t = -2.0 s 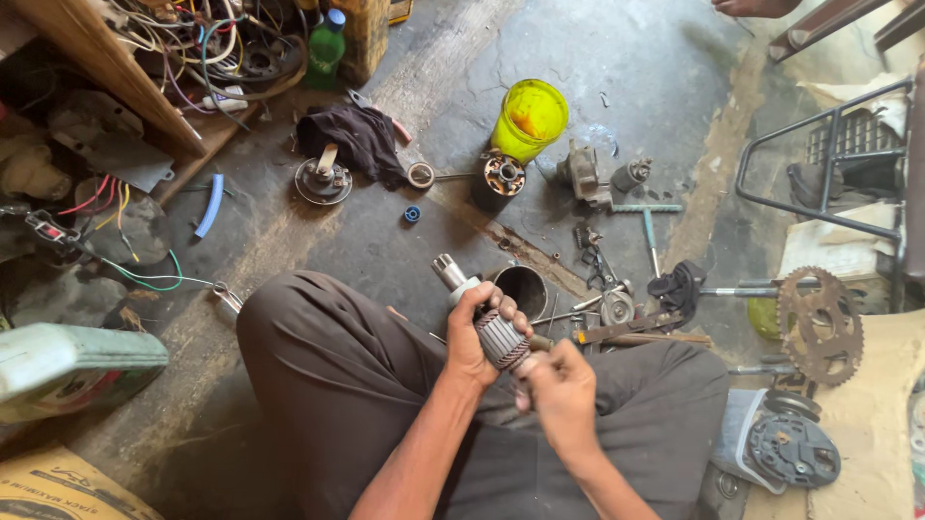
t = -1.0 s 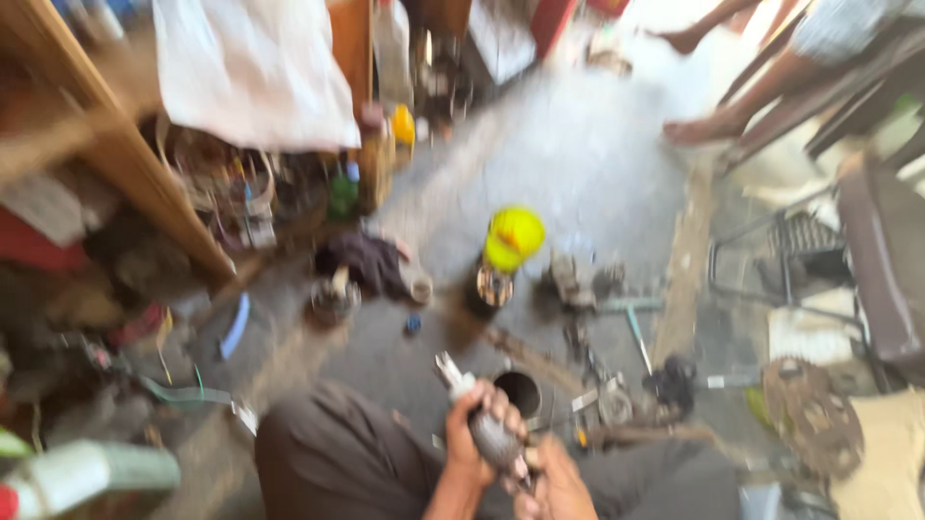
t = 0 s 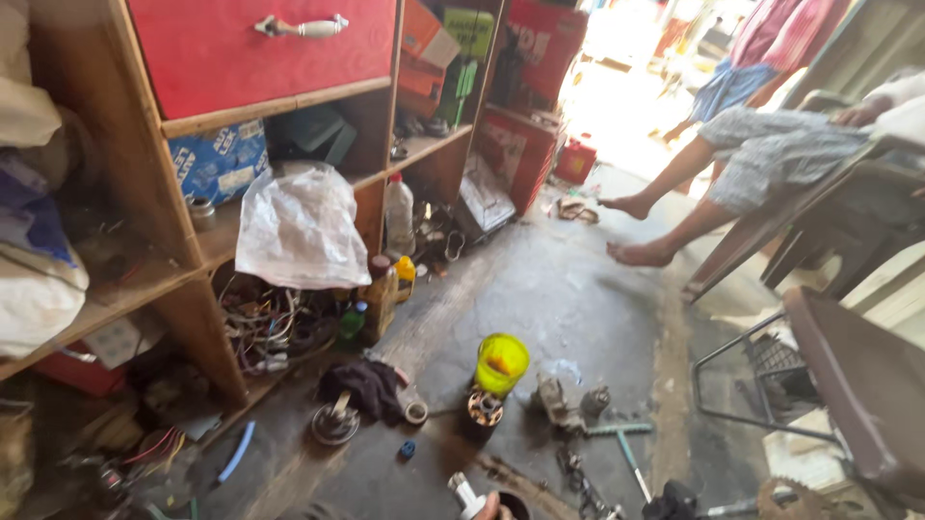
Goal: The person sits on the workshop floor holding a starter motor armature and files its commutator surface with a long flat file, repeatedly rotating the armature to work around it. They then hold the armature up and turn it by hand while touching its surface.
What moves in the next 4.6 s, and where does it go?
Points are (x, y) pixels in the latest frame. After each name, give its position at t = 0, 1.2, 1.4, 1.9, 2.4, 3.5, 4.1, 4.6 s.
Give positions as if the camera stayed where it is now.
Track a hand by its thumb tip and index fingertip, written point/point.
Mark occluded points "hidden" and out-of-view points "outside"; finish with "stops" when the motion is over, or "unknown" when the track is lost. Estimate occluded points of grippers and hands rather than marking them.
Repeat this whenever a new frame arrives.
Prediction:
starter motor armature: (471, 504) outside outside outside outside outside stops
left hand: (511, 483)/(521, 513) (490, 516)/outside (491, 517)/outside (488, 517)/outside (487, 519)/outside outside outside outside
right hand: (603, 477)/(605, 480) outside outside outside outside outside outside outside

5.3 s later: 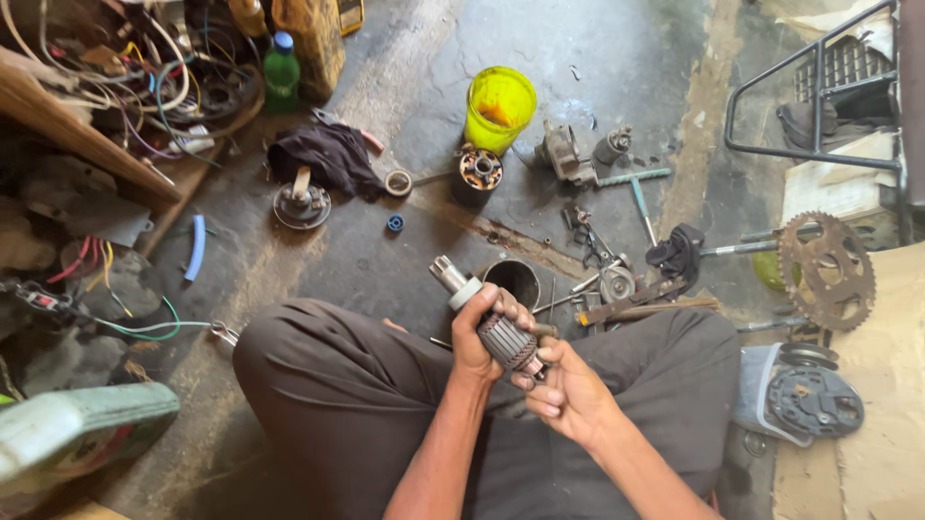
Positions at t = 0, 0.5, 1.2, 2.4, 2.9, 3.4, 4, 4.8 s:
starter motor armature: (503, 337) (476, 313) (597, 337) (574, 346) (448, 283) (447, 262) (463, 267) (464, 259)
left hand: (488, 290)/(495, 308) (463, 276)/(478, 265) (648, 333)/(647, 292) (527, 334)/(544, 250) (489, 289)/(475, 269) (473, 269)/(455, 248) (475, 272)/(458, 254) (480, 259)/(463, 245)
right hand: (544, 351)/(533, 346) (601, 284)/(607, 259) (580, 378)/(565, 319) (566, 336)/(560, 354) (551, 109)/(538, 91) (460, 40)/(466, 56) (451, 25)/(472, 57) (450, 25)/(474, 59)

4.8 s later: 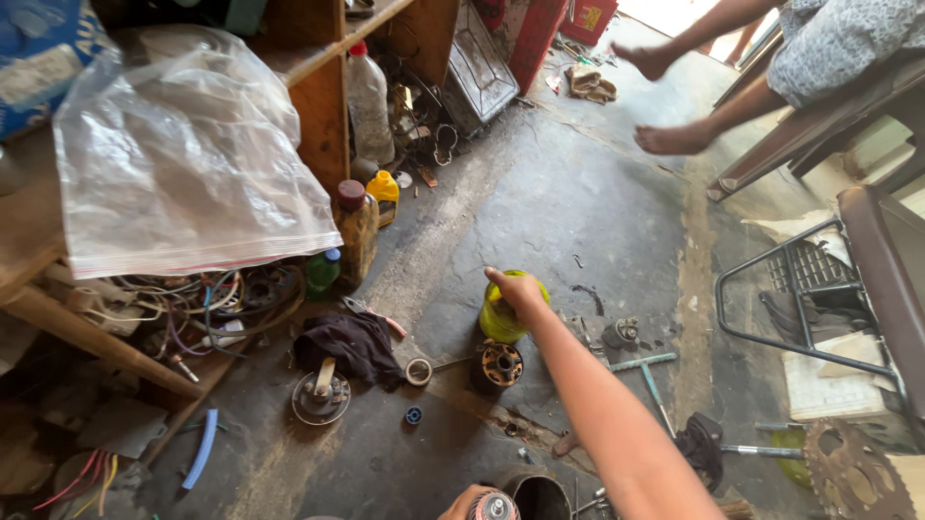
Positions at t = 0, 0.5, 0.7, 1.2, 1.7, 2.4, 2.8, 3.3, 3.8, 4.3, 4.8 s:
starter motor armature: (494, 510) outside outside outside outside outside outside outside outside outside outside
left hand: (512, 511)/(493, 492) outside outside outside outside outside outside outside outside outside outside
right hand: (481, 263)/(499, 285) (656, 345)/(623, 362) (796, 486)/(728, 470) outside outside outside outside outside outside outside outside

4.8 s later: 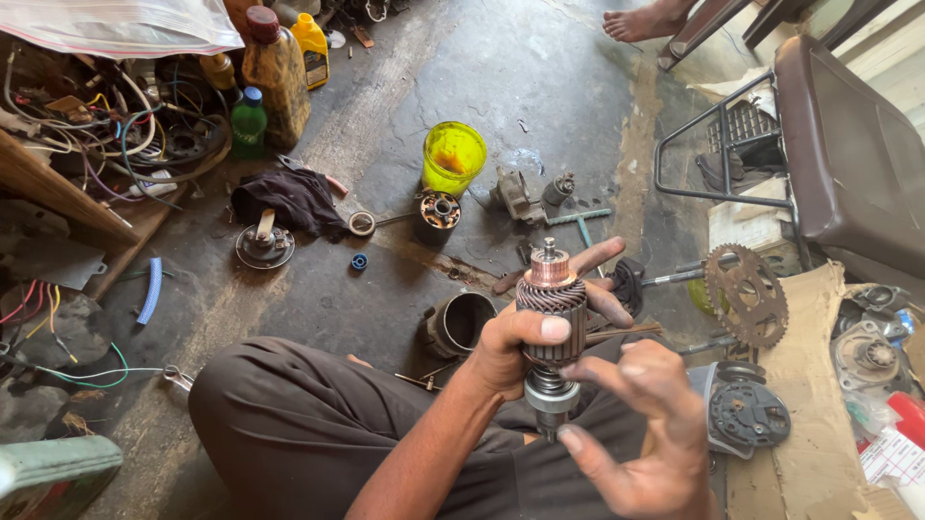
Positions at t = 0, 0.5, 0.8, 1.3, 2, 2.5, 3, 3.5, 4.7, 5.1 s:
starter motor armature: (551, 324) (547, 327) (554, 330) (554, 333) (558, 344) (567, 347) (570, 335) (577, 318) (559, 344) (557, 343)
left hand: (553, 330)/(617, 255) (550, 331)/(615, 255) (572, 337)/(606, 249) (556, 339)/(627, 259) (553, 347)/(614, 296) (579, 343)/(612, 291) (606, 334)/(590, 305) (578, 277)/(591, 261) (564, 312)/(617, 256) (566, 308)/(608, 249)
right hand: (571, 434)/(640, 368) (573, 443)/(658, 372) (564, 440)/(633, 361) (619, 444)/(704, 373) (580, 465)/(629, 380) (590, 473)/(668, 404) (565, 448)/(629, 378) (596, 433)/(663, 368) (698, 449)/(678, 343) (689, 469)/(641, 344)

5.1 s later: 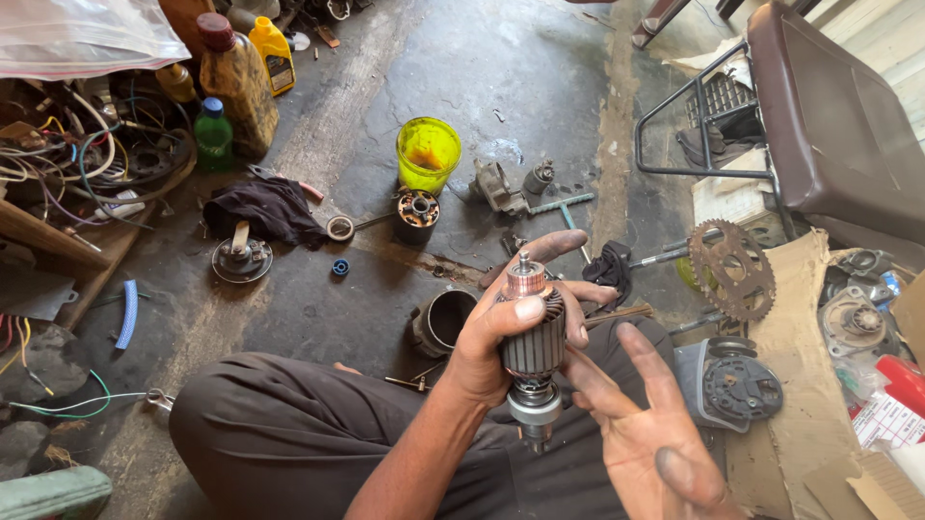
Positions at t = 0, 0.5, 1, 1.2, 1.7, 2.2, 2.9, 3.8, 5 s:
starter motor armature: (532, 339) (520, 341) (535, 359) (539, 359) (537, 360) (538, 352) (550, 339) stops
left hand: (536, 304)/(579, 239) (514, 303)/(581, 240) (531, 318)/(605, 261) (531, 318)/(614, 256) (540, 323)/(603, 249) (557, 316)/(588, 239) (583, 316)/(560, 233) (597, 307)/(562, 255) (593, 297)/(554, 273)
right hand: (671, 457)/(622, 331) (577, 468)/(656, 360) (563, 492)/(614, 379) (576, 470)/(648, 378) (556, 485)/(609, 399) (551, 466)/(610, 402) (545, 454)/(594, 395) (574, 429)/(607, 370) (568, 426)/(608, 367)

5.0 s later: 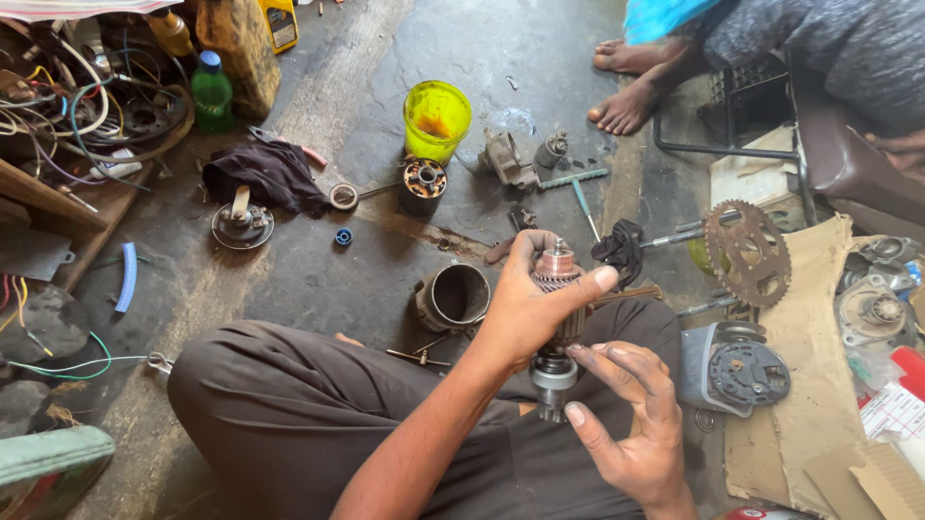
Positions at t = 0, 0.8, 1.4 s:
starter motor armature: (558, 315) (568, 321) (572, 329)
right hand: (570, 407)/(616, 350) (573, 413)/(605, 366) (605, 422)/(664, 367)

